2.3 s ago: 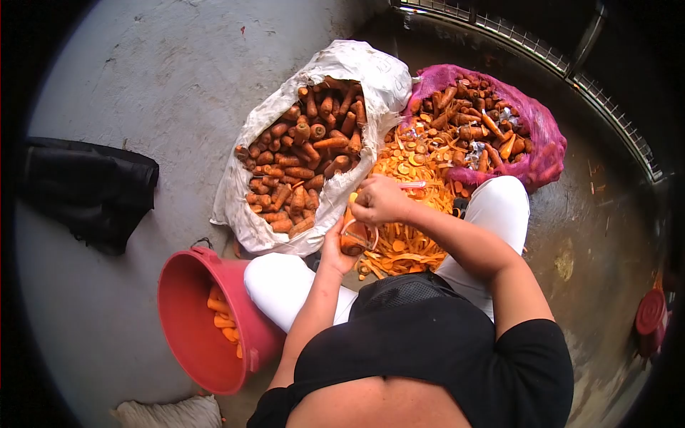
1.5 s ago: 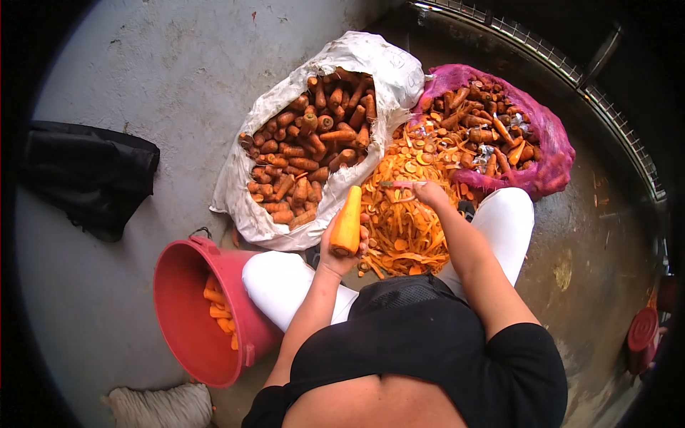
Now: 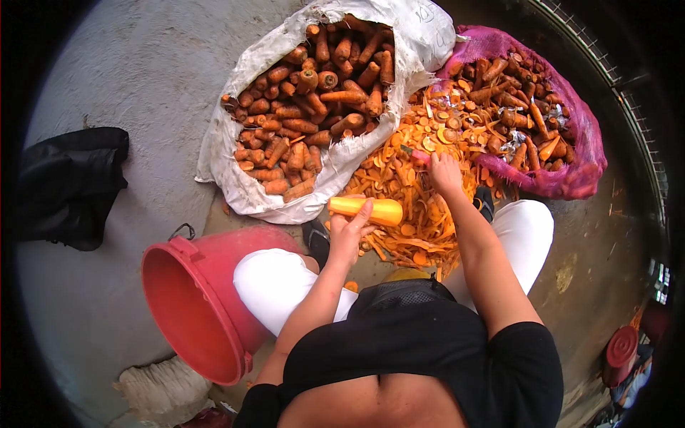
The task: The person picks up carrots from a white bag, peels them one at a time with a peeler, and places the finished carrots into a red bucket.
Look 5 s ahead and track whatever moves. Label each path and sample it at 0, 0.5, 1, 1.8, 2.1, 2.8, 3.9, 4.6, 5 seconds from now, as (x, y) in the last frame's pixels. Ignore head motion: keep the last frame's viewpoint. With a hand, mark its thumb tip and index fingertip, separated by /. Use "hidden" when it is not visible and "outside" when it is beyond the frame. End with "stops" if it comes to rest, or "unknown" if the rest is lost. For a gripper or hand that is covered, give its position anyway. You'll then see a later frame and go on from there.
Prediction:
thick peeled carrot: (367, 210) (363, 206) (382, 256) (360, 208) (360, 211) (357, 213) (344, 223) stops
red-handled knife: (418, 156) (400, 160) (421, 196) (420, 213) (405, 223) (400, 225) (378, 219) stops
left hand: (367, 202)/(365, 197) (337, 196)/(361, 194) (357, 278)/(384, 247) (366, 212)/(355, 198) (360, 214)/(354, 205) (351, 218)/(349, 205) (345, 230)/(341, 220) stops
right hand: (431, 163)/(435, 159) (408, 162)/(397, 173) (411, 236)/(405, 214) (430, 232)/(416, 225) (417, 241)/(408, 238) (412, 242)/(400, 234) (384, 235)/(383, 225) (384, 236)/(383, 217) (383, 237)/(385, 231)

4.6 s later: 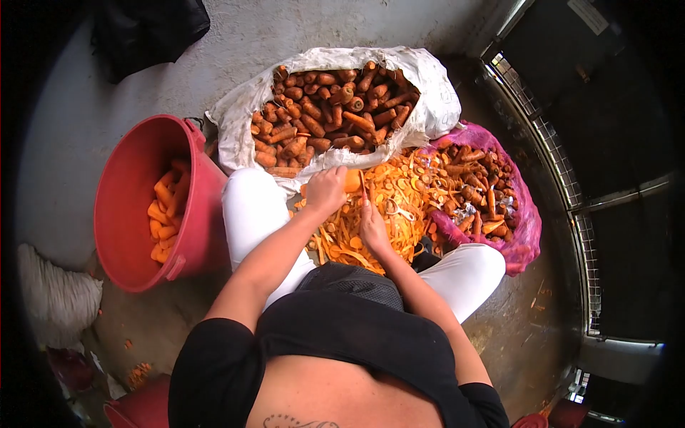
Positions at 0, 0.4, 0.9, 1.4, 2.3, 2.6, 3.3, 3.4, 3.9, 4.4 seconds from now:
thick peeled carrot: (338, 183) (337, 183) (338, 186) (336, 189) (340, 194) (345, 194) (346, 195) (346, 191) (357, 178) (355, 173)
red-handled knife: (364, 193) (363, 192) (362, 194) (360, 196) (364, 200) (367, 200) (395, 201) (400, 206) (383, 192) (369, 189)
left hand: (337, 186)/(341, 177) (337, 188)/(339, 177) (337, 194)/(339, 182) (339, 198)/(340, 175) (346, 207)/(348, 195) (349, 208)/(354, 200) (344, 205)/(357, 202) (349, 203)/(358, 196) (360, 186)/(359, 168) (357, 176)/(355, 161)
right hand: (364, 203)/(363, 197) (364, 203)/(360, 208) (365, 203)/(362, 200) (365, 205)/(365, 210) (367, 211)/(370, 215) (372, 212)/(374, 214) (398, 200)/(398, 206) (404, 204)/(401, 207) (386, 198)/(383, 205) (369, 199)/(373, 203)

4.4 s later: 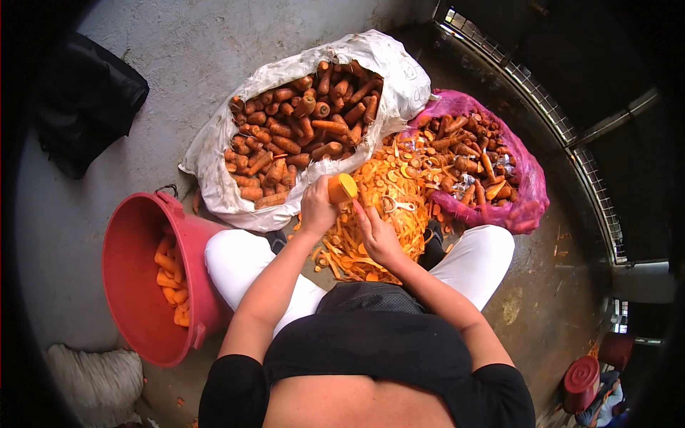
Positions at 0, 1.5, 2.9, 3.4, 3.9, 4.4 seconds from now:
thick peeled carrot: (337, 193) (333, 199) (339, 210) (333, 211) (348, 204) (332, 195)
red-handled knife: (356, 205) (358, 206) (364, 210) (416, 195) (405, 193) (380, 199)
left hand: (341, 195)/(334, 180) (343, 217)/(348, 204) (352, 231)/(360, 211) (349, 227)/(359, 208) (367, 219)/(349, 193) (338, 212)/(320, 192)
right hand: (359, 217)/(365, 218) (367, 218)/(370, 213) (375, 219)/(386, 214) (417, 197)/(419, 201) (410, 191)/(401, 211) (384, 198)/(381, 216)

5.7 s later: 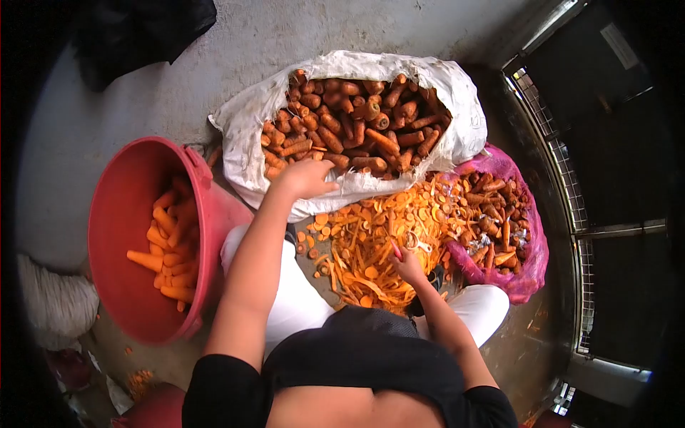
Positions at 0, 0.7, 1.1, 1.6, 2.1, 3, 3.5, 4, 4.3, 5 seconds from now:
long carrot: (369, 164) (369, 164) (369, 163) (379, 166) (401, 190) (390, 187) (384, 184) (387, 186) (393, 187) (403, 197)
red-handled knife: (396, 249) (377, 146) (380, 146) (407, 155) (453, 187) (417, 187) (441, 194) (408, 195) (432, 188) (447, 182)
left hand: (334, 187)/(327, 166) (349, 190)/(339, 181) (347, 182)/(336, 174) (363, 157)/(354, 141) (404, 174)/(405, 201) (392, 175)/(395, 195) (388, 172)/(389, 189) (388, 178)/(398, 191) (393, 177)/(401, 193) (413, 182)/(411, 198)
right hand: (391, 255)/(398, 258) (386, 149)/(389, 141) (385, 153)/(392, 134) (407, 157)/(397, 166) (456, 193)/(445, 194) (421, 195)/(426, 202) (446, 196)/(435, 213) (414, 205)/(419, 209) (440, 190)/(438, 201) (453, 178)/(432, 186)

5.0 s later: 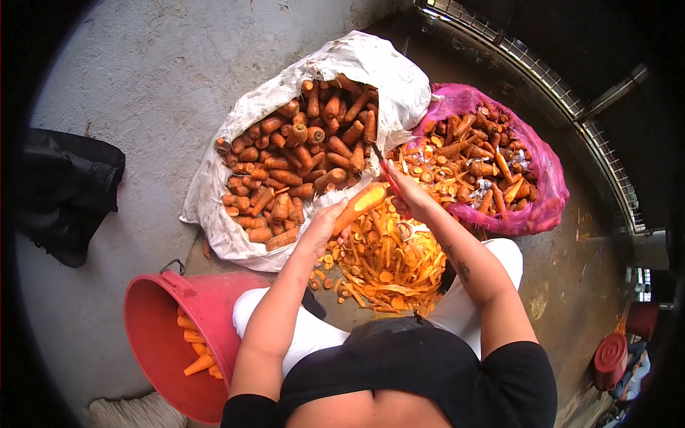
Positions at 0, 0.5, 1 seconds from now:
long carrot: (358, 208) (341, 186) (336, 198)
red-handled knife: (386, 171) (382, 173) (363, 181)
left hand: (344, 198)/(354, 212) (327, 177)/(337, 184) (351, 197)/(338, 194)
right hand: (388, 165)/(376, 182) (377, 182)/(374, 189) (373, 189)/(364, 181)

